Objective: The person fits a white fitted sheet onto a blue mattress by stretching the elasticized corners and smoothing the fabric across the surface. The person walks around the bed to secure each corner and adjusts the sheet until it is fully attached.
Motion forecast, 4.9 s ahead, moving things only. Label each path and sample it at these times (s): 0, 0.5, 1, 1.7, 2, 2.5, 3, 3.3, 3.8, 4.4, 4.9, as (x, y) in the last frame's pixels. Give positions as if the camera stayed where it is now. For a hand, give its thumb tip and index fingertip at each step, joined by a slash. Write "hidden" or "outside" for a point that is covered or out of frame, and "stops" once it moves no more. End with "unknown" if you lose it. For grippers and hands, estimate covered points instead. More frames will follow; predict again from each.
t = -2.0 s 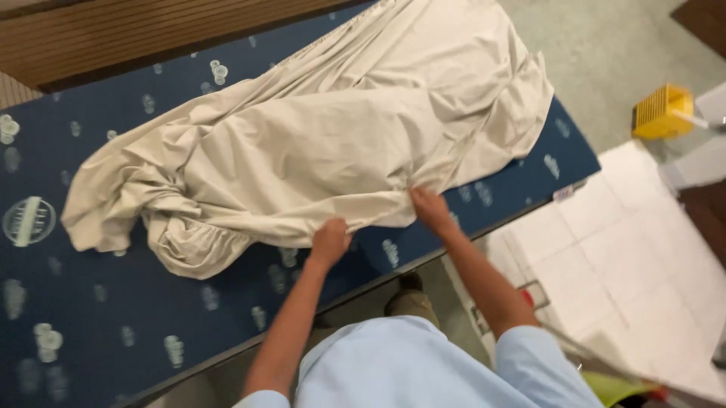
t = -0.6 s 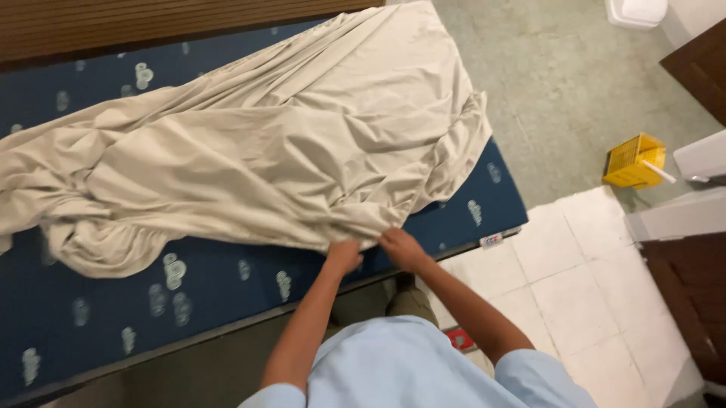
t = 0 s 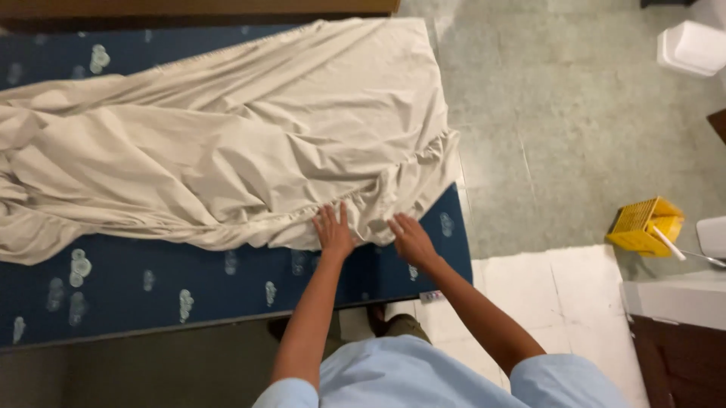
white fitted sheet: (233, 145) (232, 150) (237, 149) (290, 168) (286, 163) (298, 164) (314, 145) (321, 137) (307, 130) (311, 143) (309, 134)
left hand: (357, 240)/(342, 203) (370, 220)/(356, 202) (374, 222)/(364, 210) (448, 259)/(441, 262) (433, 244)/(421, 240) (454, 236)/(448, 245) (432, 212)/(425, 216) (439, 179)/(419, 177) (431, 156)/(427, 160) (440, 155)/(445, 163) (426, 180)/(429, 200)
right hand: (396, 236)/(386, 220) (398, 228)/(388, 210) (420, 229)/(408, 212) (447, 241)/(429, 228) (439, 226)/(427, 222) (452, 214)/(427, 207) (455, 209)/(453, 210) (470, 188)/(448, 185) (460, 127)/(451, 125) (414, 87)/(419, 95) (396, 46)/(396, 39)

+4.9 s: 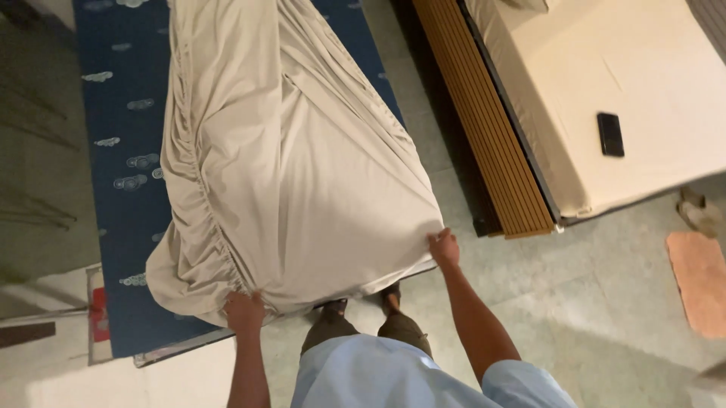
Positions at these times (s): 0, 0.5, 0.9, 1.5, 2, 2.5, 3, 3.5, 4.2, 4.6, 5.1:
white fitted sheet: (284, 153) (293, 151) (293, 160) (295, 159) (286, 150) (279, 159) (291, 151) (290, 162) (291, 145) (311, 152) (307, 143)
left hand: (256, 288)/(234, 296) (236, 296)/(213, 304) (338, 243)/(329, 243) (323, 250)/(301, 261) (283, 251)/(264, 241) (213, 276)/(197, 273) (333, 252)/(324, 241) (369, 229)/(352, 225) (385, 218)/(364, 227) (393, 212)/(367, 218) (414, 159)/(390, 161)
right hand: (428, 234)/(440, 234) (429, 214)/(439, 209) (432, 205)/(435, 207) (433, 196)/(436, 198) (383, 235)/(390, 226) (382, 229)/(391, 228) (380, 240)/(381, 230) (402, 226)/(397, 219) (410, 237)/(396, 222) (438, 222)/(425, 224) (433, 166)/(425, 165)

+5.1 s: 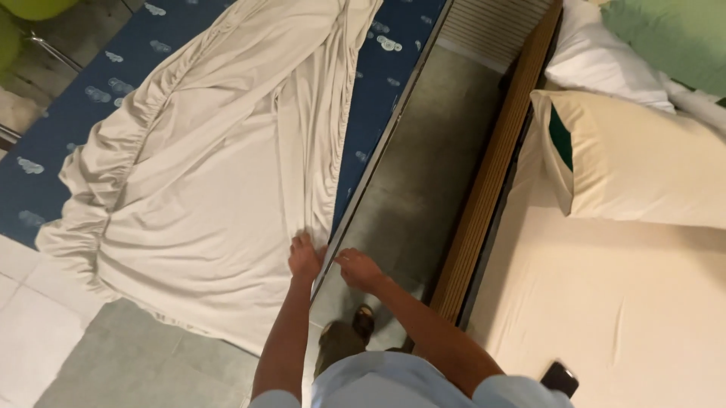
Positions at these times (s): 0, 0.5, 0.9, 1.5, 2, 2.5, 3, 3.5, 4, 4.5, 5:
white fitted sheet: (227, 159) (226, 152) (237, 136) (250, 129) (261, 121) (259, 124) (271, 122) (281, 109) (287, 104) stops
left hand: (328, 247)/(304, 231) (345, 208)/(314, 197) (384, 194)/(375, 193) (348, 175)/(339, 173) (365, 152)/(345, 151) (378, 139)/(372, 142) (367, 134)/(362, 136) (368, 98)/(360, 97) (384, 78)/(372, 70) (385, 67)/(370, 75) (392, 69)/(382, 82)
right hand: (339, 268)/(334, 260) (362, 224)/(357, 220) (356, 163)/(352, 163) (350, 156)/(348, 152) (350, 123)/(343, 115) (365, 117)/(364, 114) (358, 100)/(357, 98) (361, 68)/(356, 67) (377, 65)/(373, 66) (380, 55)/(368, 50) (380, 51)/(374, 46)

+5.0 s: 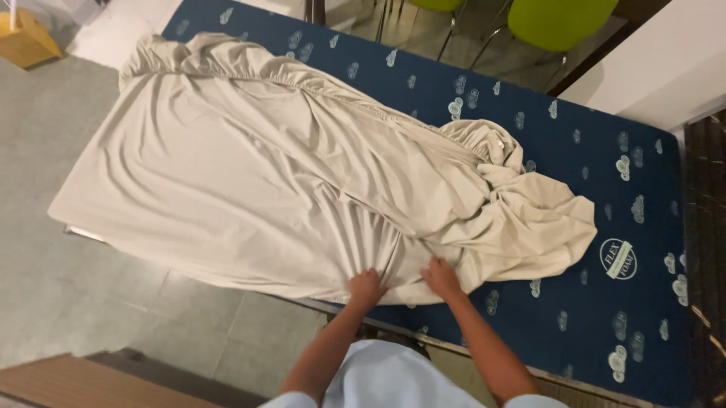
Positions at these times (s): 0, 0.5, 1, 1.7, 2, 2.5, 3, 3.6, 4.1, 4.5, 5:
white fitted sheet: (323, 181) (324, 184) (357, 190) (356, 200) (358, 201) (372, 204) (368, 203) (361, 201) (359, 200) (360, 207) (357, 196)
left hand: (389, 286)/(372, 277) (391, 294)/(391, 295) (411, 272)/(406, 270) (455, 300)/(452, 296) (461, 310)/(448, 306) (466, 285)/(461, 281) (483, 297)/(483, 292) (458, 300)/(444, 294) (443, 291)/(441, 293) (447, 303)/(441, 303) (381, 294)/(368, 283)
right hand: (421, 270)/(430, 263) (434, 264)/(438, 263) (439, 264)/(436, 258) (461, 279)/(459, 275) (464, 291)/(464, 287) (487, 275)/(483, 272) (482, 267)/(484, 265) (491, 252)/(492, 254) (473, 263)/(475, 261) (476, 263)/(474, 255) (382, 290)/(387, 278)

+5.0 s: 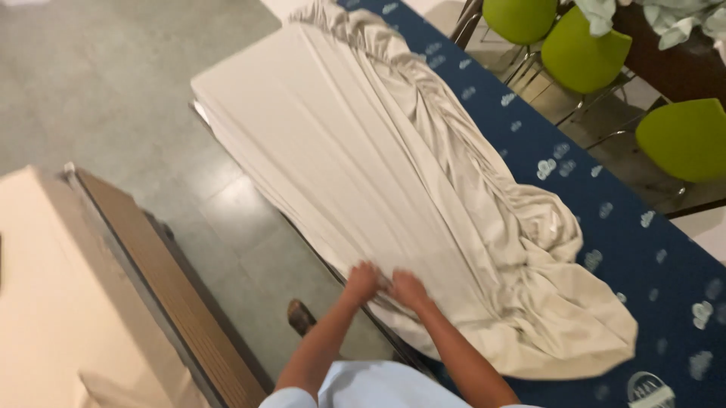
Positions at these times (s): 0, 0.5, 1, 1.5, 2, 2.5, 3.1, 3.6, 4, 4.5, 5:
white fitted sheet: (408, 193) (393, 181) (370, 150) (350, 123) (301, 91) (306, 75) (335, 56) (349, 80) (367, 94) (376, 86) (379, 86)
left hand: (383, 286)/(377, 271) (325, 238)/(331, 227) (285, 184)/(283, 170) (249, 117)/(250, 110) (210, 76)/(216, 71) (219, 52)/(227, 50) (256, 28)/(266, 30) (283, 34)/(291, 41) (314, 42)/(317, 46) (343, 24)/(343, 23) (355, 25)/(355, 25)
right hand: (385, 284)/(394, 278) (342, 241)/(352, 238) (297, 171)/(310, 158) (260, 117)/(274, 109) (216, 71)/(235, 64) (227, 50)/(247, 50) (264, 42)/(279, 51) (289, 51)/(301, 62) (317, 53)/(329, 67) (342, 43)/(346, 53) (347, 34)/(350, 48)

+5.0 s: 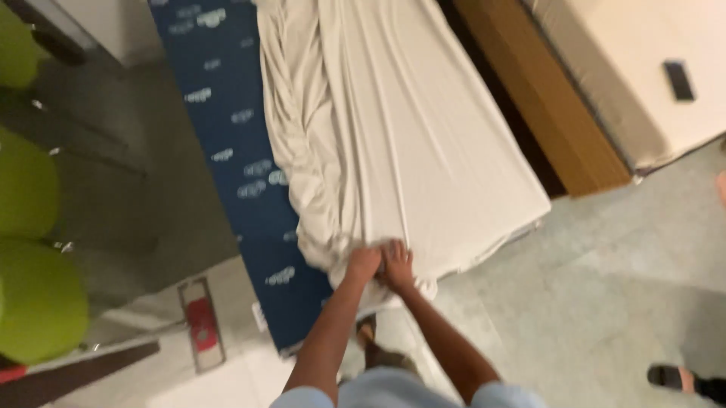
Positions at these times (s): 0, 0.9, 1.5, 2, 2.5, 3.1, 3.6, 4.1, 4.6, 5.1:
white fitted sheet: (386, 130) (378, 114) (356, 60) (360, 52) (358, 48) (367, 36) (362, 41) (356, 46) (358, 29) (353, 28)
left hand: (375, 255)/(374, 260) (354, 248)/(355, 246) (347, 178)/(344, 180) (333, 157)/(336, 153) (325, 162)/(329, 165) (308, 118)/(323, 111) (315, 100)/(326, 95) (302, 94)/(292, 92) (304, 26)/(305, 26) (276, 26)/(280, 31)
right hand: (377, 274)/(382, 244) (356, 261)/(366, 245) (363, 226)/(367, 226) (362, 219)/(365, 225) (354, 186)/(359, 185) (312, 155)/(318, 158) (315, 116)/(323, 125) (305, 124)/(312, 128) (299, 87)/(305, 92) (283, 64)/(291, 69)

